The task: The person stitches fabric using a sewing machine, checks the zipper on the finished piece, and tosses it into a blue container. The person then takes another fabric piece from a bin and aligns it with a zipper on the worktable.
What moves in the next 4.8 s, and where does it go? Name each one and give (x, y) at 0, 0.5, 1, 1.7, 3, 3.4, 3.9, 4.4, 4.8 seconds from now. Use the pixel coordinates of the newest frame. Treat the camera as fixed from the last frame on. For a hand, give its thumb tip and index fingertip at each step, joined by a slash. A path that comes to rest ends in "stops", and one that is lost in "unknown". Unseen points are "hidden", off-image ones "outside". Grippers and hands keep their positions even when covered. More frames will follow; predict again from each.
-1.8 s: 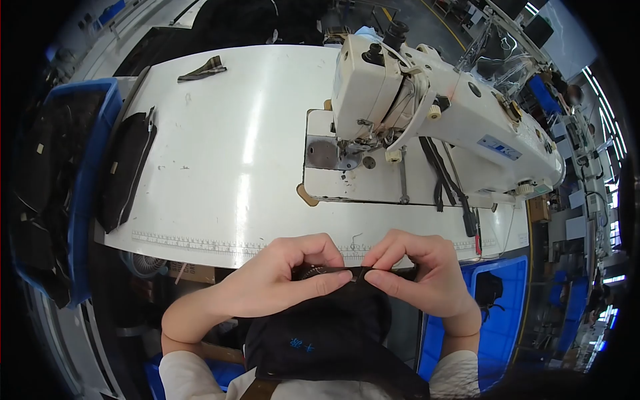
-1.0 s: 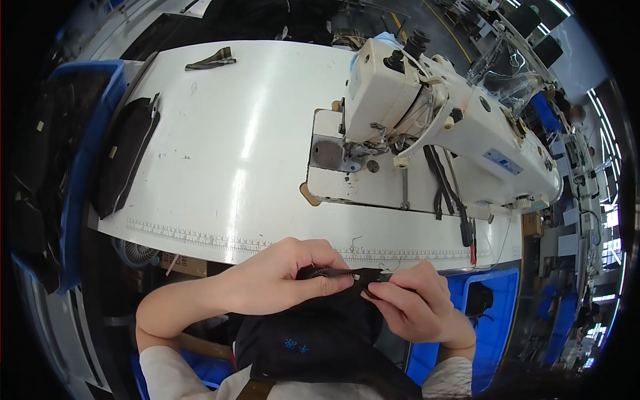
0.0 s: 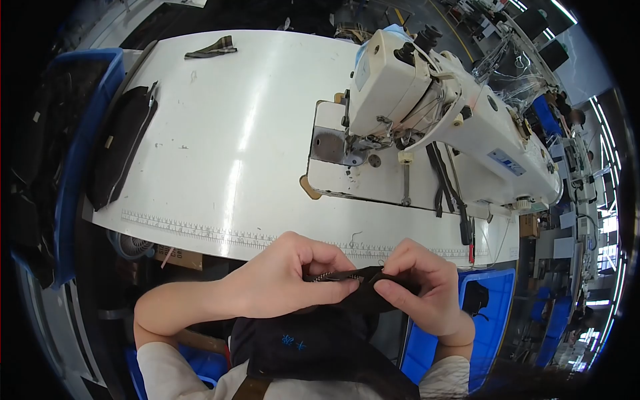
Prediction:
black zippered pouch with plaid lining: (366, 288) (366, 288) (361, 278) (364, 281) (353, 296) (356, 285) (350, 285) (361, 286) (357, 289)
left hand: (353, 290)/(358, 287) (351, 292)/(354, 293) (343, 272)/(340, 282) (350, 275)/(343, 285) (346, 295)/(345, 287) (350, 283)/(340, 285) (336, 285)/(340, 274) (341, 286)/(348, 273) (335, 299)/(354, 306)
right hand: (379, 288)/(383, 278) (375, 281)/(385, 279) (376, 273)/(390, 259) (377, 275)/(390, 264) (371, 291)/(368, 284) (371, 290)/(373, 286) (365, 296)/(368, 286) (374, 288)/(381, 276) (370, 294)/(371, 286)

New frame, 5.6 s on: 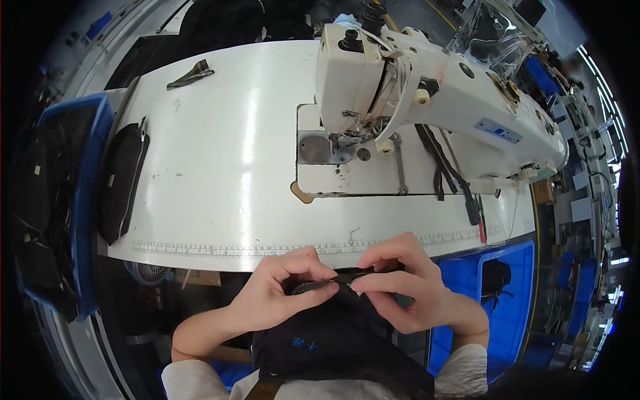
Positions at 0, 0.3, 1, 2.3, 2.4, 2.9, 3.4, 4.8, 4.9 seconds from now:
left hand: (333, 293)/(338, 282) (335, 289)/(335, 288) (334, 293)/(338, 288) (341, 296)/(340, 290) (341, 296)/(339, 290) (340, 287)/(342, 286) (341, 290)/(343, 290) (339, 293)/(338, 298) (338, 292)/(336, 299)
right hand: (363, 293)/(362, 281) (370, 294)/(361, 295) (357, 289)/(358, 281) (363, 284)/(364, 275) (362, 284)/(364, 276) (360, 281)/(367, 276) (359, 284)/(368, 279) (359, 288)/(358, 283) (359, 289)/(358, 284)

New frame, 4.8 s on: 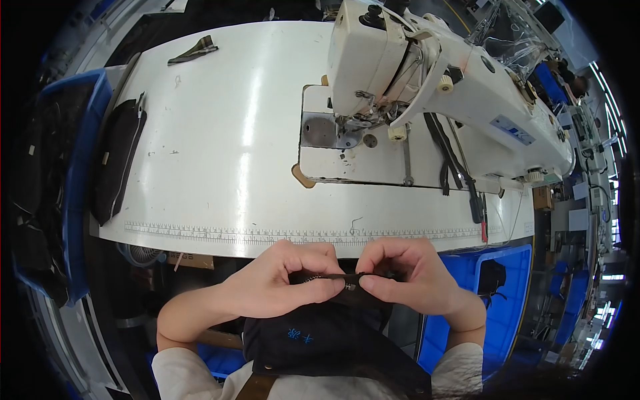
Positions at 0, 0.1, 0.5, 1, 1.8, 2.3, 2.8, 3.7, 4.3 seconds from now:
right hand: (362, 283)/(361, 277) (362, 284)/(361, 279) (363, 287)/(360, 281) (363, 286)/(360, 279) (368, 293)/(361, 276) (380, 304)/(376, 299) (380, 300)/(369, 295) (366, 291)/(371, 283) (366, 290)/(370, 282)

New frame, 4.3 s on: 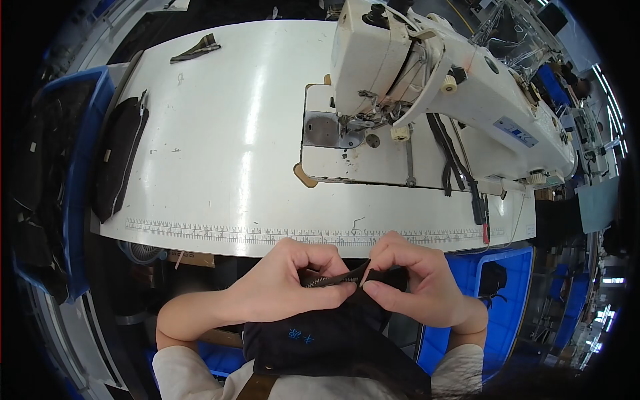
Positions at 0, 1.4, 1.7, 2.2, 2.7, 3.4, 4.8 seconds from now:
right hand: (367, 290)/(371, 282) (364, 297)/(369, 289) (369, 298)/(376, 296) (371, 300)/(382, 300) (372, 294)/(383, 295) (369, 290)/(383, 280) (367, 280)/(370, 274)

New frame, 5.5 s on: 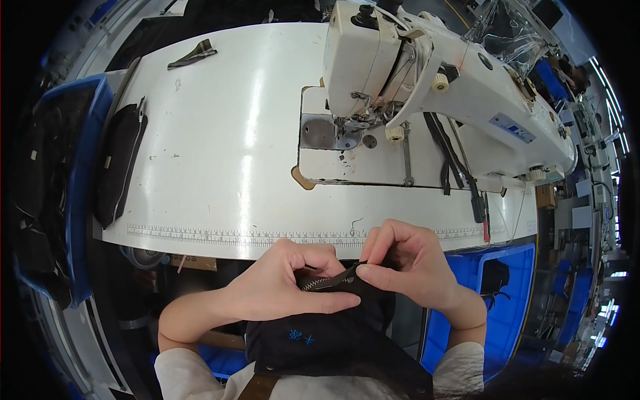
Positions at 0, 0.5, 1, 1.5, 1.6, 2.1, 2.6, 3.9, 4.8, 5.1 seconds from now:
black zippered pouch with plaid lining: (358, 285) (357, 285) (356, 287) (339, 251) (334, 249) (496, 299) (494, 280) stops
left hand: (349, 300)/(334, 295) (350, 298)/(327, 295) (344, 299)/(341, 294) (324, 253)/(322, 252) (316, 232)/(323, 212) (440, 286)/(437, 269) (346, 226)/(347, 226) outside (283, 266)/(297, 265) (295, 238)/(297, 220)
right hand: (362, 273)/(372, 265) (359, 278)/(358, 273) (360, 275)/(361, 272) (369, 280)/(400, 234) (346, 318)/(399, 274) (525, 322)/(516, 313) (477, 320)/(481, 300) (361, 225)/(372, 229) (352, 221)/(356, 210) (447, 154)/(453, 148)

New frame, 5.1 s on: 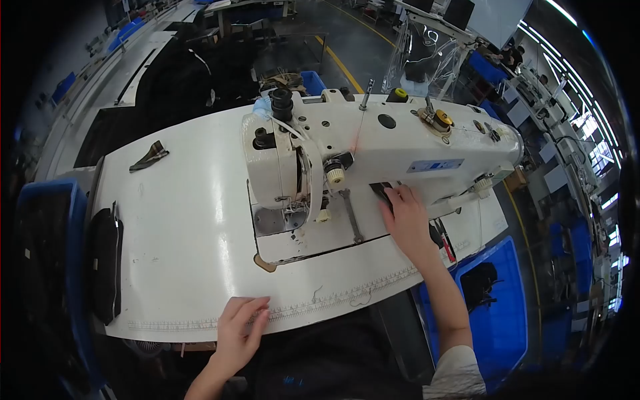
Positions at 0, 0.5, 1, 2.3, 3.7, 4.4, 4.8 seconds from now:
dark zipper strip with metal teeth: (388, 195) (386, 193) (363, 210) (341, 310) (334, 284) (297, 278) (298, 276)
black fabric panel with plaid lining: (30, 268) (30, 268) (30, 268) (30, 268) (30, 268) (218, 263) (224, 269)
left hand: (269, 315)/(266, 300) (361, 342)/(377, 324) (320, 289)/(337, 278) (321, 394)/(323, 379) (156, 292)/(135, 273) (258, 273)/(264, 242) (192, 279)/(185, 249)
right hand: (385, 204)/(390, 196) (387, 193)/(392, 193) (372, 225)/(377, 214) (354, 268)/(337, 251) (344, 284)/(323, 263) (301, 259)/(272, 241) (302, 260)/(276, 242)

